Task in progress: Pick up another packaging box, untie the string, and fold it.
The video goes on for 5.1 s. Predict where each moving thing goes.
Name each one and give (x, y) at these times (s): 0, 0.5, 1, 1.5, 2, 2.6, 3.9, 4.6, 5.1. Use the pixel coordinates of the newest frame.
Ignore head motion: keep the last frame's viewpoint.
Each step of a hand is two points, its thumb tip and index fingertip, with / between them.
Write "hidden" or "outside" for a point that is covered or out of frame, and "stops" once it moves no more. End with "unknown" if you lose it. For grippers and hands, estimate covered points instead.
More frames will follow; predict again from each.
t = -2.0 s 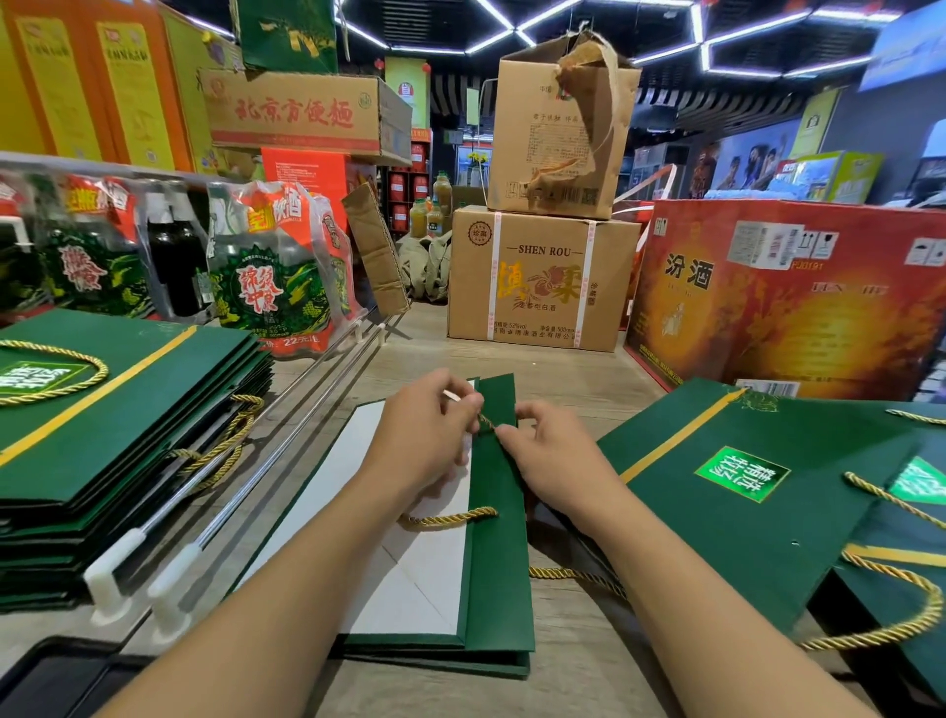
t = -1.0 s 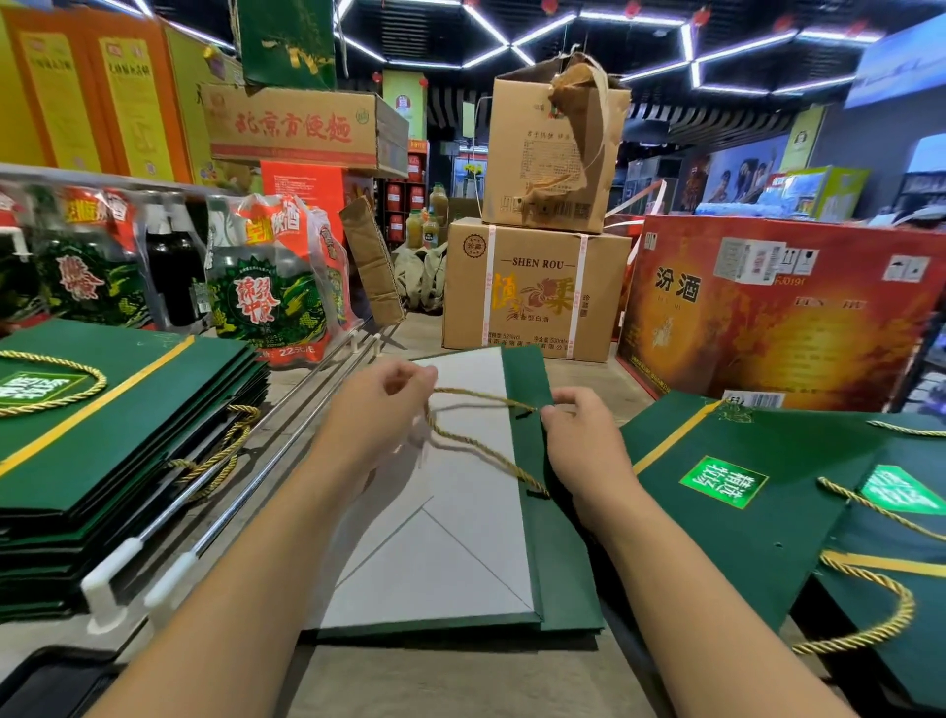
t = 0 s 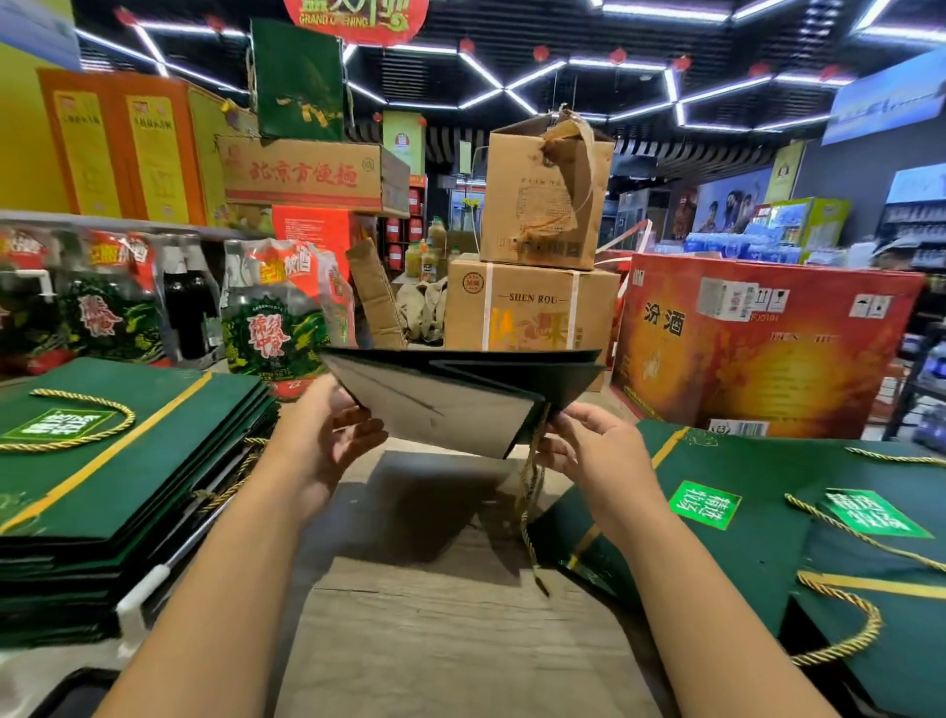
green gift bag with gold rope handles: (458, 392) (442, 504) (432, 528) (427, 540) (419, 542) (395, 546) (399, 548) (399, 545) (385, 546)
left hand: (345, 377)/(375, 393) (391, 454)/(373, 470) (437, 510)/(403, 477) (434, 520)/(401, 491) (445, 510)/(419, 479) (465, 469)/(477, 473) (484, 459)/(495, 454) (455, 457)/(457, 468) (451, 481)/(455, 490)
right hand: (560, 418)/(542, 412) (516, 482)/(527, 471) (499, 507)/(505, 488) (526, 482)/(503, 484) (498, 476)/(502, 490) (517, 487)/(512, 490) (489, 456)/(492, 460) (495, 486)/(505, 511) (488, 500)/(499, 510)

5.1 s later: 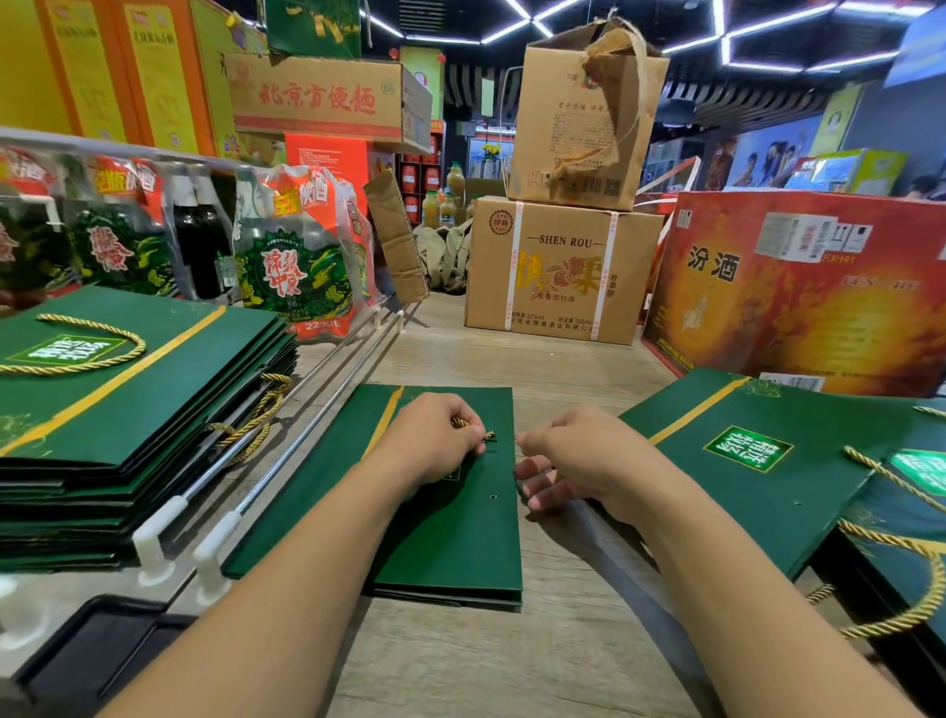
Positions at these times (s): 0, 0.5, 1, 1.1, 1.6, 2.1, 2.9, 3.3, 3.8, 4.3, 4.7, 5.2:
green gift bag with gold rope handles: (411, 489) (409, 489) (418, 480) (432, 465) (438, 448) (441, 447) (435, 452) (462, 465) (468, 466) (466, 474) (456, 474) (468, 472)
left hand: (481, 425)/(485, 434) (437, 416)/(444, 429) (434, 423)/(439, 442) (459, 410)/(460, 427) (502, 420)/(504, 425) (509, 417)/(509, 420) (505, 411)/(503, 413) (522, 419)/(524, 425) (449, 406)/(438, 407) (465, 428)/(438, 398) (455, 458)/(425, 421) (446, 446)/(422, 425)
right hand: (520, 446)/(531, 457) (524, 447)/(528, 465) (499, 473)/(501, 466) (507, 453)/(510, 449) (510, 432)/(518, 434) (514, 435)/(519, 439) (510, 416)/(484, 395) (527, 386)/(526, 437) (518, 409)/(526, 437) (520, 419)/(535, 392) (469, 460)/(492, 424) (537, 428)/(551, 442)

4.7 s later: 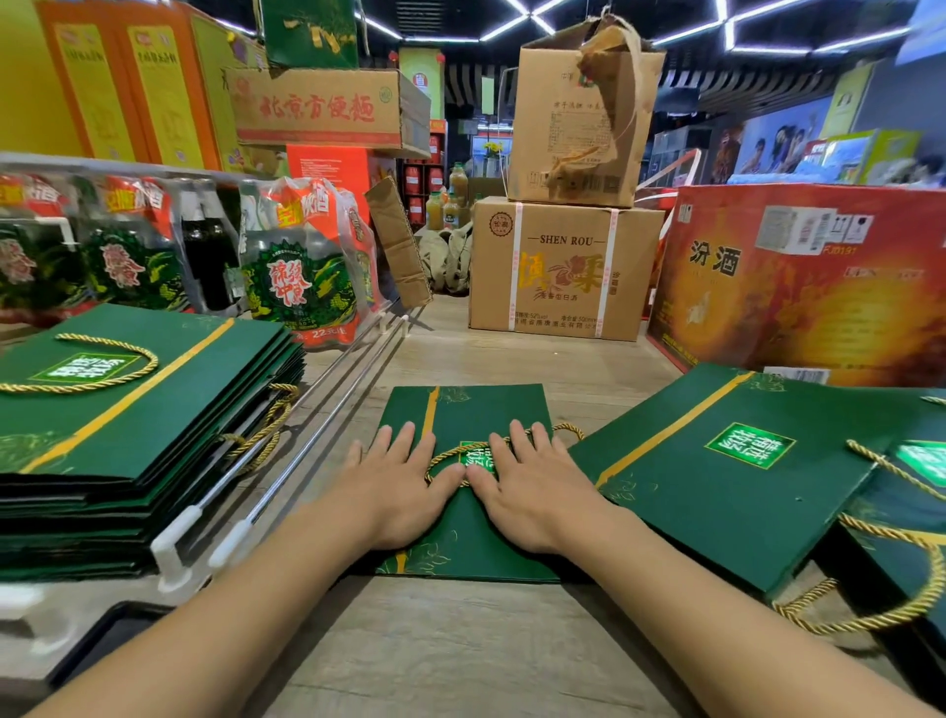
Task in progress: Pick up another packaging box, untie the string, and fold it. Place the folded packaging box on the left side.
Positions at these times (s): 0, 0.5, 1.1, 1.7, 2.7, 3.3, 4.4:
green gift bag with gold rope handles: (461, 477) (472, 473) (493, 421) (444, 342) (405, 335) (182, 316) (140, 366)
left hand: (459, 461)/(429, 425) (450, 449)/(427, 428) (543, 541)/(536, 392) (404, 329)/(416, 362) (294, 396)/(244, 356) outside (167, 387)/(148, 363)
right hand: (472, 462)/(496, 426) (538, 429)/(554, 443) (565, 383)/(552, 384) (520, 379)/(524, 415) (427, 405)/(478, 365) (98, 372)/(175, 326) (306, 408)/(363, 365)

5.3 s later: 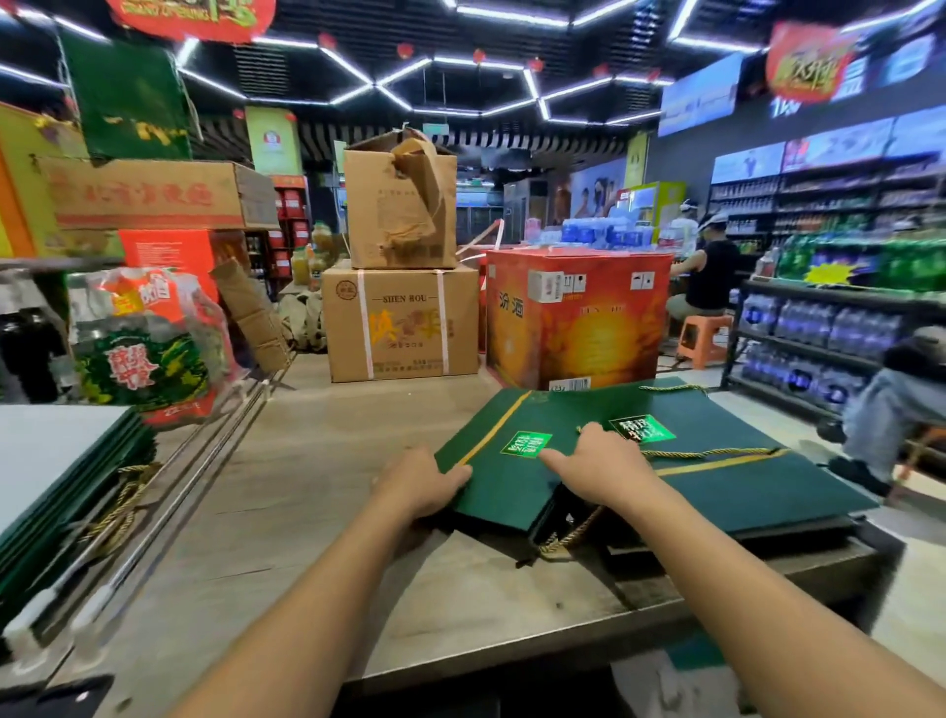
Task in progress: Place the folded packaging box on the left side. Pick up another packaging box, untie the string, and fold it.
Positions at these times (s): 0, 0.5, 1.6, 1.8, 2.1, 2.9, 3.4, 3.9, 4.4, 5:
green gift bag with gold rope handles: (514, 452) (511, 422) (330, 516) (333, 519) (334, 519) (332, 528) stops
left hand: (471, 466)/(430, 462) (477, 466)/(445, 450) (274, 521)/(222, 523) (278, 523)/(225, 522) (288, 520)/(260, 505) (364, 445)/(369, 450) (360, 432)/(367, 439) (369, 445)/(374, 451) (386, 457)/(395, 447) (364, 474)/(366, 478)
right hand: (541, 449)/(587, 444) (548, 427)/(581, 380) (367, 497)/(382, 473) (399, 475)/(410, 481) (423, 479)/(437, 483) (395, 458)/(395, 451) (403, 447)/(402, 443) (394, 451)/(394, 448) (391, 455)/(391, 451) (395, 487)/(414, 507)

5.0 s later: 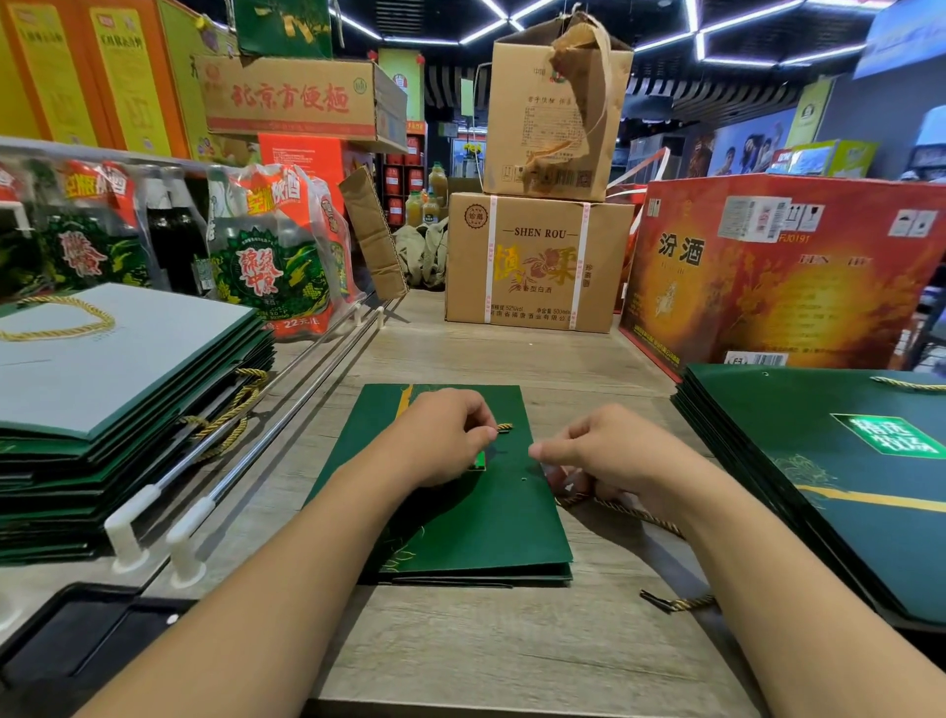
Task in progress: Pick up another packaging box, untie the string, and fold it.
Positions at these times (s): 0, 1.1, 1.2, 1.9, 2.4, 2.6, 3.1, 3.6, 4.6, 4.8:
green gift bag with gold rope handles: (443, 477) (453, 457) (453, 457) (454, 448) (458, 450) (460, 450) (489, 463) (505, 458) (494, 340) (507, 347)
left hand: (493, 424)/(493, 430) (528, 422)/(523, 424) (532, 424)/(525, 423) (528, 405)/(525, 406) (526, 415)/(533, 409) (531, 410)/(534, 414) (531, 404)/(504, 430) (533, 421)/(525, 404) (460, 308)/(480, 301) (469, 326)/(466, 313)
right hand: (532, 448)/(552, 478) (535, 430)/(541, 445) (534, 431)/(540, 448) (552, 418)/(521, 413) (539, 420)/(516, 414) (548, 426)/(518, 422) (557, 412)/(555, 431) (582, 406)/(584, 425) (541, 373)/(540, 405) (567, 386)/(560, 391)

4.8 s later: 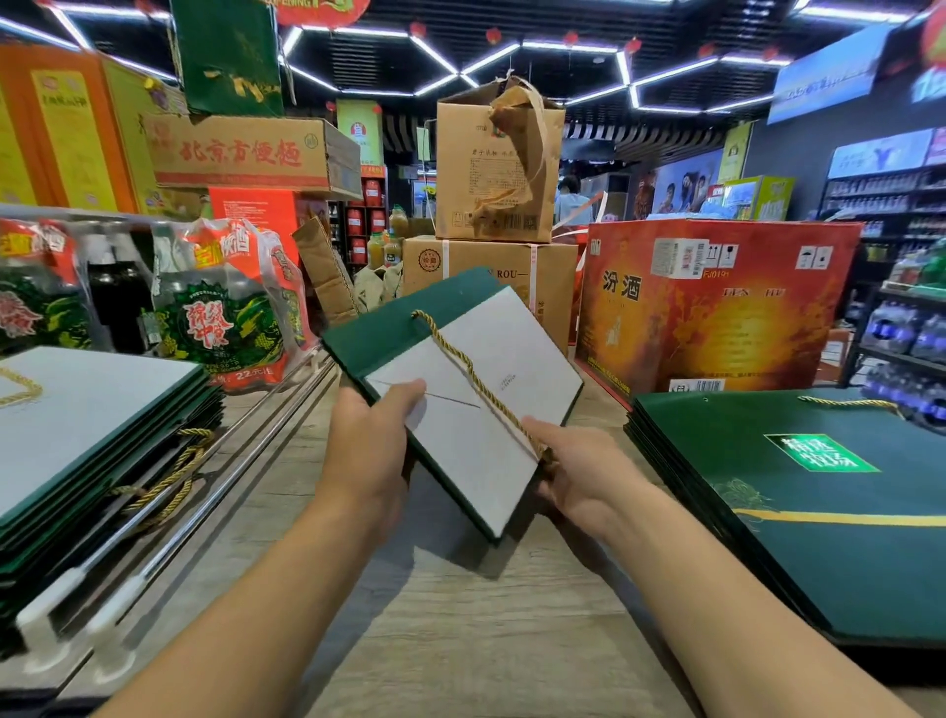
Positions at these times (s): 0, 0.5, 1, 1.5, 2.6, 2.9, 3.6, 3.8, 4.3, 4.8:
green gift bag with gold rope handles: (455, 392) (481, 466) (498, 509) (496, 514) (494, 509) (497, 514) (494, 544) stops
left hand: (415, 376)/(412, 363) (405, 437)/(405, 455) (444, 499)/(390, 514) (479, 450)/(475, 405) (410, 452)/(394, 463) (407, 462)/(399, 460) (412, 463)/(424, 451) (416, 458)/(425, 446) (423, 447)/(416, 431) (419, 446)/(419, 436)
right hand: (518, 427)/(512, 431) (550, 459)/(553, 458) (595, 447)/(576, 447) (532, 467)/(526, 432) (494, 425)/(489, 435) (483, 428)/(480, 437) (428, 433)/(432, 444) (427, 438)/(429, 447) (426, 431)/(425, 441) (423, 431)/(427, 443)

